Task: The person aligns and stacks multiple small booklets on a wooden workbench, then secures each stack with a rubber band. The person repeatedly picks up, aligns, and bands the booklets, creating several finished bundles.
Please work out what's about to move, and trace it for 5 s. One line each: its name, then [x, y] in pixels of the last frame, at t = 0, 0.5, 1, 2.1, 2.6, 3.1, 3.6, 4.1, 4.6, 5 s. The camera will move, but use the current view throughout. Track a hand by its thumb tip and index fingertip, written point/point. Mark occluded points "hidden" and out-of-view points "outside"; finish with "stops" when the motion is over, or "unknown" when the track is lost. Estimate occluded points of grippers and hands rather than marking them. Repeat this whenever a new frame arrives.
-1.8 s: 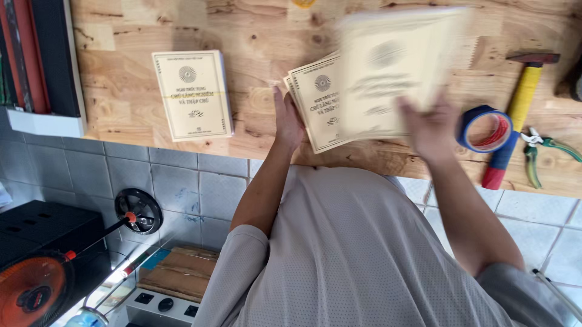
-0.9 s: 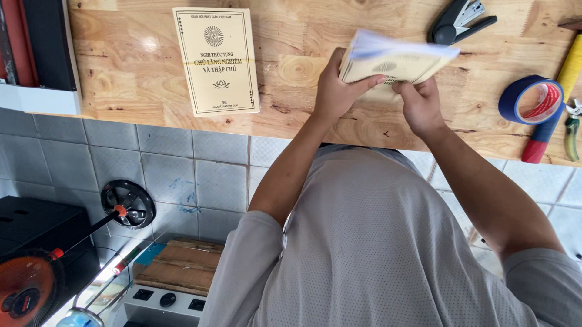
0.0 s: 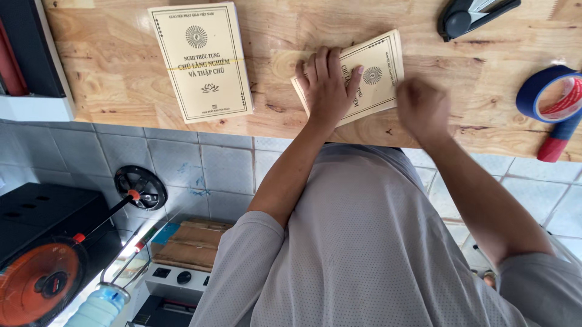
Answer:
stack of cream booklets: [350, 80] [352, 79] [353, 80] [354, 80] [349, 79] [363, 95] [367, 70] [314, 68] [268, 98] [313, 115]
left hand: [360, 68]/[336, 49] [362, 66]/[339, 41] [361, 64]/[332, 31] [335, 57]/[323, 26] [344, 76]/[343, 35] [343, 106]/[339, 85] [362, 87]/[330, 48] [257, 41]/[284, 47] [264, 53]/[299, 70] [314, 59]/[330, 71]
right hand: [394, 90]/[397, 91] [391, 39]/[398, 36] [364, 39]/outside [357, 21]/outside [385, 63]/[406, 36] [409, 90]/[419, 40] [382, 74]/[389, 56] [339, 91]/[347, 67] outside outside

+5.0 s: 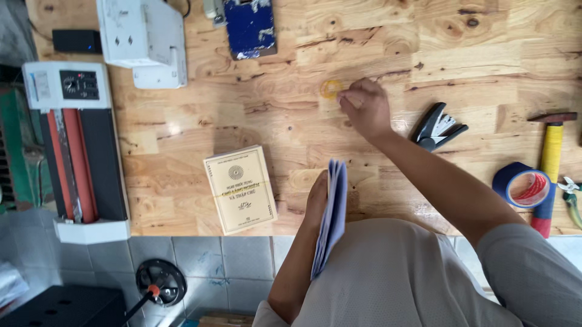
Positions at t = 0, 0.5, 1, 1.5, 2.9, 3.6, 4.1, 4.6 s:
stack of cream booklets: [329, 216] [358, 239] [358, 236] [311, 196] [334, 188] stops
yellow-handled hammer: [549, 165] [549, 165] [549, 165] [549, 165] [549, 165] [541, 158] outside outside
green-handled pliers: [572, 194] [572, 194] [572, 194] [572, 194] [567, 198] [548, 172] hidden hidden
single yellow rubber band: [340, 95] [370, 184] [390, 210] [311, 199] [333, 188] stops
left hand: [324, 174]/[338, 180] [362, 188]/[366, 191] [360, 192]/[357, 203] [292, 176]/[305, 175] [317, 188]/[320, 182] [316, 187]/[317, 182] [319, 184]/[321, 180] [315, 187]/[318, 184]
right hand: [340, 104]/[340, 101] [378, 181]/[374, 180] [416, 213]/[394, 211] [393, 292]/[401, 276] [548, 207]/outside [518, 178]/[528, 169] outside unknown

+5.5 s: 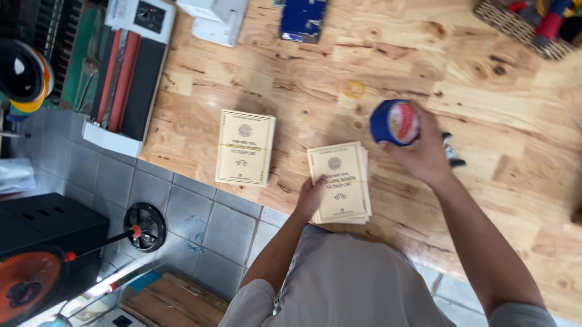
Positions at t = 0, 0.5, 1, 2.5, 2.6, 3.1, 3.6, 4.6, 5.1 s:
stack of cream booklets: [338, 183] [338, 184] [251, 155] [232, 150] stops
blue tape roll: [395, 123] [221, 11] hidden outside outside outside outside hidden hidden
black stapler: [452, 153] [452, 153] [452, 153] [424, 174] [429, 174] [431, 162] stops
single yellow rubber band: [338, 183] [342, 185] [261, 162] [232, 155] [232, 155] [232, 155] [232, 155] hidden hidden
left hand: [326, 174]/[330, 173] [339, 194]/[345, 174] [250, 170]/[256, 150] [197, 79]/[188, 61] [216, 113]/[209, 96] [266, 152]/[262, 135] [381, 229]/[383, 212] [328, 212]/[324, 200] [256, 205]/[251, 195]
right hand: [384, 143]/[414, 100] [218, 20]/outside unknown

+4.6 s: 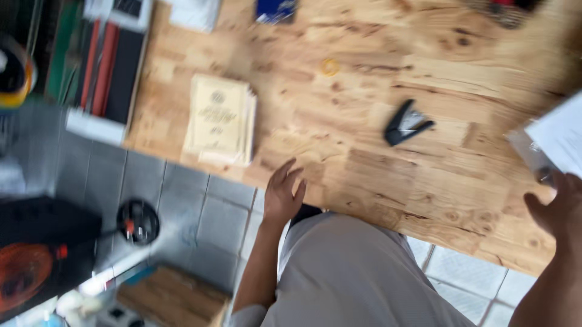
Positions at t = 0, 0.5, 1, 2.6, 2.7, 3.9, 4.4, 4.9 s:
black office chair: hidden outside outside outside outside [249, 298] [251, 293] [251, 293]
left hand: [304, 182]/[300, 170] [237, 180]/[233, 170] [197, 263]/[192, 266] unknown
right hand: [526, 189]/[537, 180] [270, 152]/[268, 141] [179, 185]/[175, 183] [253, 131]/[255, 119] [260, 98]/[273, 100] [201, 90]/[210, 96] [234, 92]/[243, 93] [311, 180]/[317, 172]

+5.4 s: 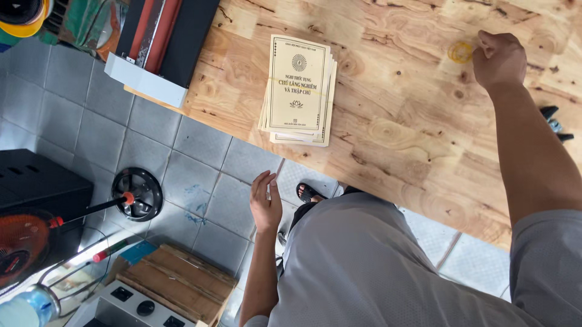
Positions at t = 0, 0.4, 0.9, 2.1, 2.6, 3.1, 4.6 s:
bunch of yellow rubber bands: [460, 52] [454, 61] [418, 85] [531, 293] [568, 272] outside outside
left hand: [273, 181]/[274, 175] [292, 174]/[293, 168] [394, 116]/[377, 80] [553, 306]/[559, 325] outside outside outside
right hand: [472, 48]/[473, 33] [462, 60]/[461, 57] [429, 85]/[430, 83] [531, 283]/[532, 277] outside unknown

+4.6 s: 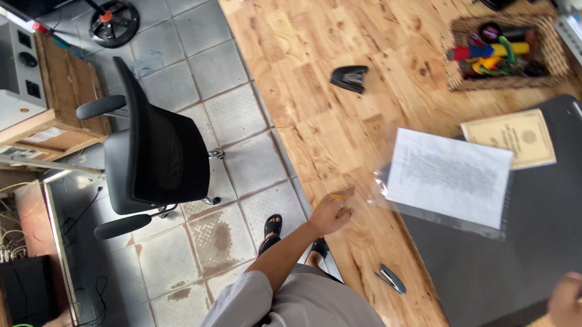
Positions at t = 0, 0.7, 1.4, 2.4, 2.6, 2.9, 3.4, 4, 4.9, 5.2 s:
banded bundle of cream booklets: hidden hidden hidden outside outside outside outside [230, 45] [239, 19] [247, 8]
bunch of yellow rubber bands: [336, 197] [164, 121] outside outside outside outside outside outside outside outside
left hand: [348, 211]/[350, 186] [182, 123]/[179, 104] outside outside outside outside outside outside outside outside

